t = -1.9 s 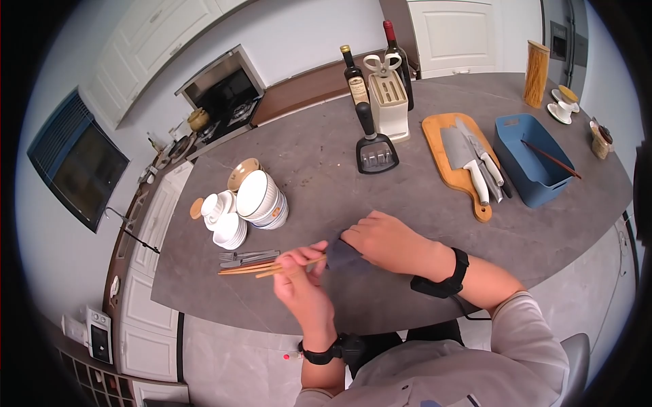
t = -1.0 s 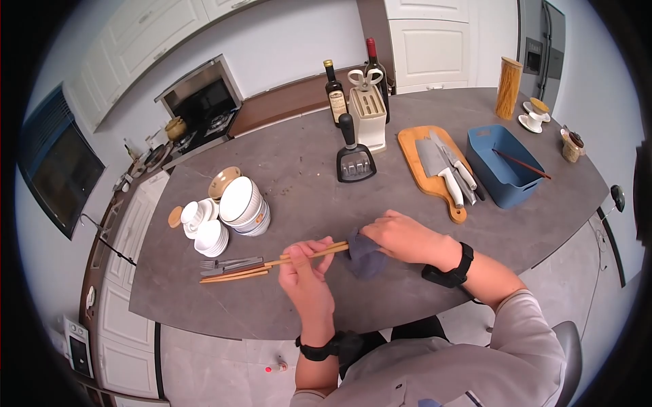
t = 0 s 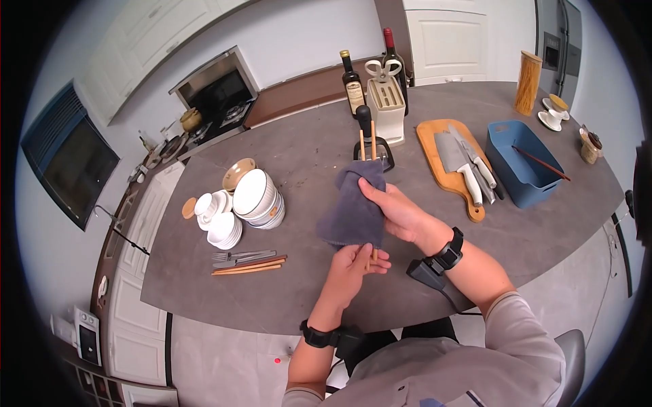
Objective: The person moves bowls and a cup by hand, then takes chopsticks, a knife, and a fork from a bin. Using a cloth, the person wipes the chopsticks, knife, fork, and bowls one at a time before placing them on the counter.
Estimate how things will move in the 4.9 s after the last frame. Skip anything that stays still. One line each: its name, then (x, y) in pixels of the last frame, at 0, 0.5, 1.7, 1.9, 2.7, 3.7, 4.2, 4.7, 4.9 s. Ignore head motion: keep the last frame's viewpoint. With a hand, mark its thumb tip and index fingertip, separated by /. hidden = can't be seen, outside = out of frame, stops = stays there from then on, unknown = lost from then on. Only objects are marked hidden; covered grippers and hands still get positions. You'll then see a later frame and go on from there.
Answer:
gray-purple cloth: (354, 208) (378, 170) (379, 168) (394, 154) (412, 153) (404, 156) (411, 145) (430, 126) (439, 120)
pair of light wooden chopsticks: (370, 195) (395, 166) (402, 163) (407, 159) (397, 186) (384, 184) (373, 175) (352, 143) (340, 136)
left hand: (371, 247)/(381, 248) (381, 205)/(384, 215) (382, 188)/(385, 207) (388, 191)/(392, 207) (384, 192)/(383, 211) (374, 190)/(372, 204) (344, 188)/(345, 198) (312, 175)/(320, 188) (305, 167)/(314, 179)
right hand: (363, 179)/(349, 190) (392, 152)/(377, 156) (401, 148)/(390, 150) (408, 144)/(401, 139) (437, 134)/(423, 133) (430, 138)/(407, 138) (436, 130)/(413, 129) (449, 122)/(436, 109) (453, 128)/(440, 113)

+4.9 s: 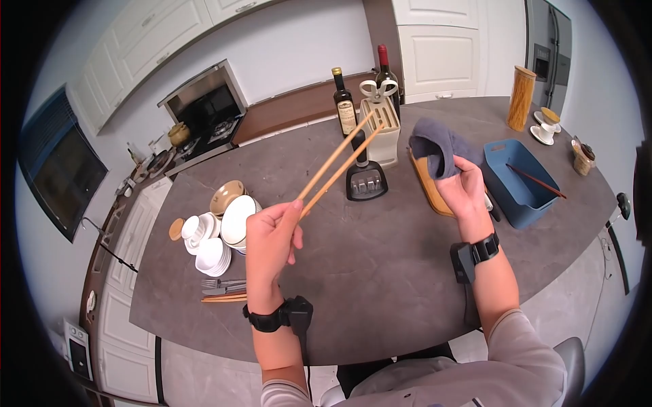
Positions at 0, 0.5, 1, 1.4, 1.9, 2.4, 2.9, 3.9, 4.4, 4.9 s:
gray-purple cloth: (438, 146) (435, 176) (392, 191) (363, 216) (341, 214) (361, 206) (347, 220) (330, 269) (334, 276) (333, 279)
pair of light wooden chopsticks: (336, 167) (356, 181) (345, 214) (353, 222) (350, 215) (368, 255) (364, 228) (310, 285) (310, 288) (314, 289)
left hand: (299, 202)/(309, 213) (318, 211)/(333, 223) (323, 254)/(340, 261) (340, 258)/(356, 264) (346, 253)/(359, 263) (358, 263)/(368, 279) (353, 256)/(365, 268) (289, 280)/(294, 276) (272, 288)/(279, 281) (276, 290)/(283, 285)
right hand: (453, 154)/(440, 138) (447, 164)/(430, 148) (414, 182)/(392, 179) (386, 186)/(355, 200) (370, 205)/(342, 218) (383, 188)/(366, 191) (365, 206)/(348, 213) (352, 278)/(348, 267) (351, 285)/(350, 274) (351, 289)/(349, 277)

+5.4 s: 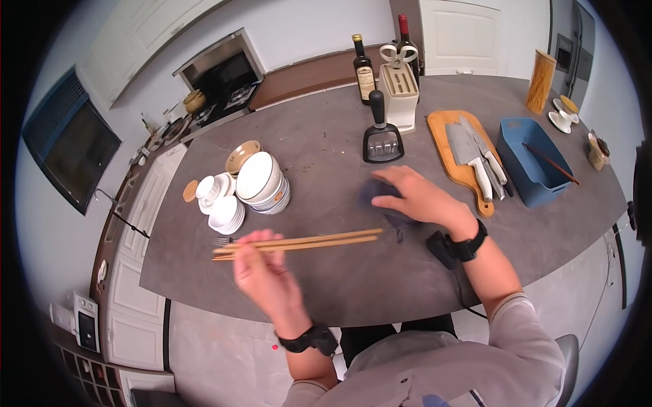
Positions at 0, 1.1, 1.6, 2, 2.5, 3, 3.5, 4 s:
pair of light wooden chopsticks: (304, 242) (533, 153) (534, 154) (538, 158) (545, 163) stops
pair of light wooden chopsticks: (224, 258) (224, 258) (224, 258) (224, 258) (216, 270) (219, 270) (220, 275) (243, 272)
left hand: (243, 243)/(250, 235) (365, 279)/(371, 273) (363, 278)/(368, 272) (351, 282)/(356, 274) (298, 301)/(303, 290) (289, 301)/(290, 289) (273, 287)/(276, 277) (290, 283)/(299, 266)
right hand: (380, 203)/(377, 172) (549, 164)/(551, 159) (552, 164)/(553, 156) (485, 139)/(482, 122) (274, 264)/(270, 253) (275, 262)/(270, 251) (287, 264)/(278, 256) (373, 210)/(376, 197)

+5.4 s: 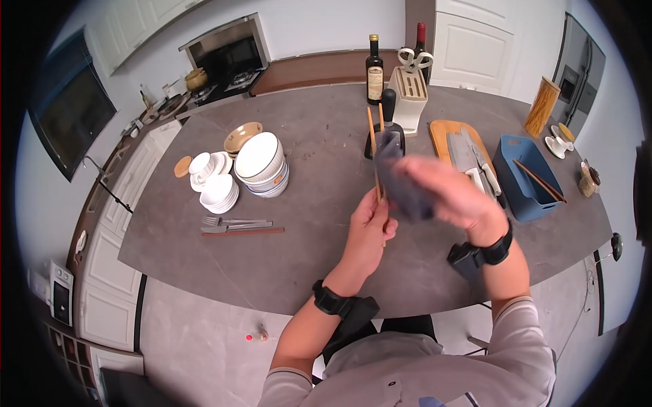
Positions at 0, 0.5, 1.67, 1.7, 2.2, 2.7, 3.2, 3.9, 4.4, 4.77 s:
gray-purple cloth: (400, 181) (364, 194) (422, 160) (422, 159) (433, 161) (431, 171) (450, 164) (384, 154) (386, 158) (375, 171)
pair of light wooden chopsticks: (378, 165) (372, 139) (438, 139) (438, 139) (437, 134) (406, 119) (433, 131) (391, 117) (415, 141) (403, 150)
left hand: (382, 208)/(385, 191) (371, 200)/(366, 180) (415, 172)/(422, 170) (416, 173)/(423, 172) (424, 171)/(429, 175) (399, 154)/(404, 158) (421, 165)/(426, 167) (399, 162)/(402, 164) (404, 181)/(404, 194) (387, 194)/(390, 201)
right hand: (414, 164)/(395, 176) (387, 168)/(377, 165) (426, 152)/(424, 133) (427, 153)/(424, 133) (442, 140)/(423, 151) (455, 128)/(414, 141) (486, 133)/(458, 115) (404, 155)/(396, 132) (420, 132)/(398, 137) (398, 153)/(389, 144)

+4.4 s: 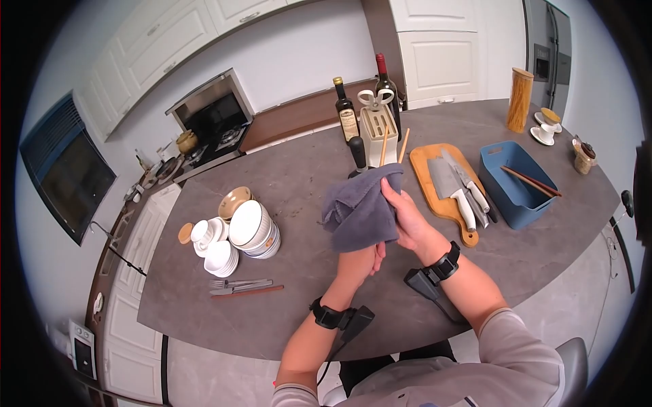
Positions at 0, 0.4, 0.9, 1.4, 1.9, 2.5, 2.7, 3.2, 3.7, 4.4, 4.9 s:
gray-purple cloth: (361, 209) (353, 223) (357, 281) (377, 279) (388, 254) (372, 275) (398, 250) (376, 265) (354, 294) (359, 283) (380, 268)
pair of light wooden chopsticks: (384, 187) (375, 198) (381, 253) (395, 266) (382, 300) (385, 262) (385, 292) (397, 245) (369, 262) (376, 247) (392, 254)
left hand: (378, 229)/(382, 241) (366, 244)/(369, 250) (365, 297)/(374, 301) (378, 306)/(384, 325) (373, 308)/(379, 331) (374, 297)/(380, 317) (376, 300)/(380, 319) (376, 305)/(379, 306) (368, 320)/(371, 327) (368, 298)/(375, 307) (385, 300)/(392, 313)
right hand: (383, 181)/(365, 189) (366, 206)/(356, 198) (367, 264)/(358, 263) (390, 258)/(381, 258) (393, 234)/(385, 235) (381, 251)/(373, 252) (404, 233)/(396, 232) (390, 244)/(383, 243) (359, 282)/(352, 276) (364, 276)/(356, 272) (386, 251)/(378, 250)

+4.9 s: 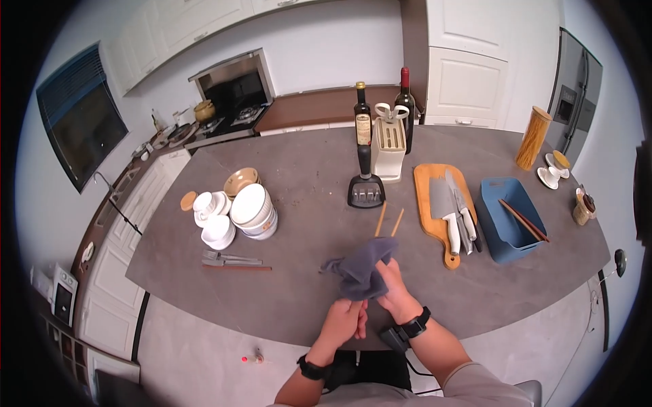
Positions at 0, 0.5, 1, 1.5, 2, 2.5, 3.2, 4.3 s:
gray-purple cloth: (362, 270) (372, 264) (365, 266) (355, 239) (332, 242) (344, 230) (346, 229) (339, 233)
pair of light wooden chopsticks: (375, 259) (374, 276) (370, 267) (354, 256) (337, 252) (341, 263) stops
left hand: (360, 299)/(364, 313) (357, 310)/(359, 330) (352, 297)/(353, 314) (332, 289)/(333, 309) (318, 277)/(320, 296) (320, 286)/(311, 298) stops
right hand: (370, 256)/(364, 253) (381, 249)/(373, 246) (373, 255)/(366, 250) (363, 227)/(357, 225) (342, 226)/(336, 225) (358, 217)/(353, 211) stops

